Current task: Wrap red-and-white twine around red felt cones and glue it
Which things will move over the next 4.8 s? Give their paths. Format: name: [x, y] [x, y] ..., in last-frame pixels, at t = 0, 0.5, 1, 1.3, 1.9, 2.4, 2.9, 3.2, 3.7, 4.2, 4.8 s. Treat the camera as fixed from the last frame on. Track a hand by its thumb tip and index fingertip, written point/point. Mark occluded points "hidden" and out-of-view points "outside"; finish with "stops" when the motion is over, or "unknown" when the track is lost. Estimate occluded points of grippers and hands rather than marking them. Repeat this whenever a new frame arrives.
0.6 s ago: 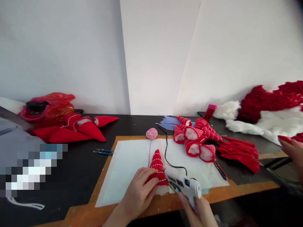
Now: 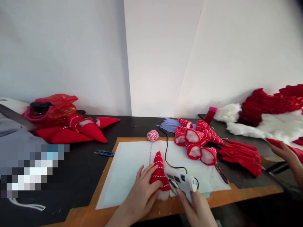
white hot glue gun: [182, 180] [181, 175] [179, 174] [178, 173] [173, 165] [190, 165] [208, 174] stops
small thread snips: [173, 189] [173, 189] [173, 189] [173, 189] [173, 189] [173, 189] [173, 189] [188, 191] [164, 212] [162, 207] [160, 206]
red-and-white twine: [151, 153] [151, 153] [151, 153] [151, 153] [151, 153] [151, 153] [151, 158] stops
left hand: [154, 188]/[160, 188] [153, 188]/[160, 188] [153, 188]/[160, 188] [154, 188]/[160, 188] [155, 188]/[160, 189] [154, 187]/[160, 187] [150, 188]/[154, 187] [148, 189]/[152, 192] [150, 192]/[154, 196] [147, 192]/[152, 194] [144, 195]/[152, 196]
right hand: [178, 190]/[176, 188] [177, 182]/[176, 178] [175, 181]/[173, 176] [174, 178]/[173, 173] [172, 171]/[172, 166] [184, 171]/[186, 177] [180, 185]/[178, 176] [190, 191]/[183, 186] [166, 199]/[159, 211] [164, 193]/[158, 207] [162, 194]/[157, 210]

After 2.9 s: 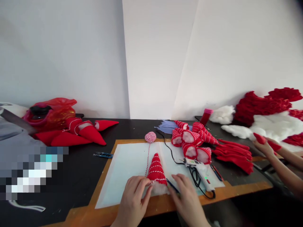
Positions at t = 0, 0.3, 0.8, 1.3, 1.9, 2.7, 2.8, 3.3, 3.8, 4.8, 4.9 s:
small thread snips: [173, 187] [182, 187] [160, 204] [157, 200] [156, 198] [155, 199] [155, 199] [154, 196] [155, 199] [163, 202] [161, 201]
left hand: [148, 186]/[151, 185] [146, 187]/[149, 190] [147, 190]/[151, 193] [144, 190]/[149, 192] [142, 193]/[149, 194] [142, 190]/[148, 191] [143, 190]/[148, 190] [141, 190]/[147, 189] [139, 188]/[143, 186] [147, 193]/[151, 187] [145, 192]/[150, 190]
right hand: [177, 184]/[175, 175] [186, 189]/[179, 185] [162, 195]/[156, 208] [160, 190]/[155, 205] [158, 191]/[154, 207] [158, 190]/[152, 209] [157, 188]/[152, 207] [156, 188]/[151, 203] [157, 186]/[151, 202] [166, 199]/[162, 217] [164, 198]/[160, 216]

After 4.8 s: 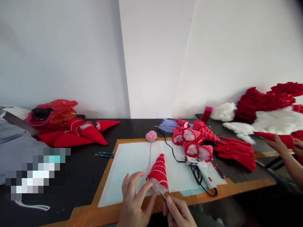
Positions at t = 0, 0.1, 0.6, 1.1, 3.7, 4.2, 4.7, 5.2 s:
white hot glue gun: [202, 169] [202, 169] [202, 169] [202, 169] [205, 191] [205, 175] [209, 176] [209, 176]
small thread snips: [164, 199] [162, 198] [157, 195] [169, 193] [179, 191] stops
red-and-white twine: [150, 160] [150, 159] [150, 160] [146, 160] [141, 169] stops
left hand: [149, 191]/[153, 185] [146, 190]/[152, 188] [144, 193]/[152, 190] [135, 178]/[138, 175] [163, 176]/[166, 181] [163, 179]/[167, 179] [165, 172]/[169, 173] [165, 182]/[174, 180]
right hand: [168, 196]/[164, 214] [166, 196]/[162, 213] [158, 190]/[159, 207] [176, 194]/[169, 209] [207, 203]/[207, 193] [192, 182]/[191, 176] [170, 186]/[167, 186] [169, 183]/[165, 186]

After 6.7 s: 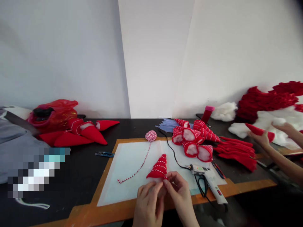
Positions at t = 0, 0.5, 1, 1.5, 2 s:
left hand: [158, 195]/[164, 184] [156, 190]/[162, 180] [152, 189]/[153, 181] [155, 181]/[162, 182] [153, 182]/[161, 183]
right hand: [165, 179]/[165, 179] [165, 180]/[165, 180] [165, 184]/[161, 183] [165, 186]/[159, 181] [167, 184]/[170, 170]

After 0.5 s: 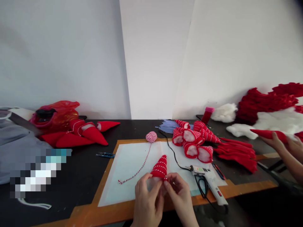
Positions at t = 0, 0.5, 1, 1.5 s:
left hand: [156, 191]/[162, 180] [152, 189]/[153, 181] [155, 182]/[163, 182] [154, 182]/[161, 184]
right hand: [165, 181]/[165, 180] [165, 185]/[161, 184] [166, 186]/[160, 181] [168, 184]/[170, 171]

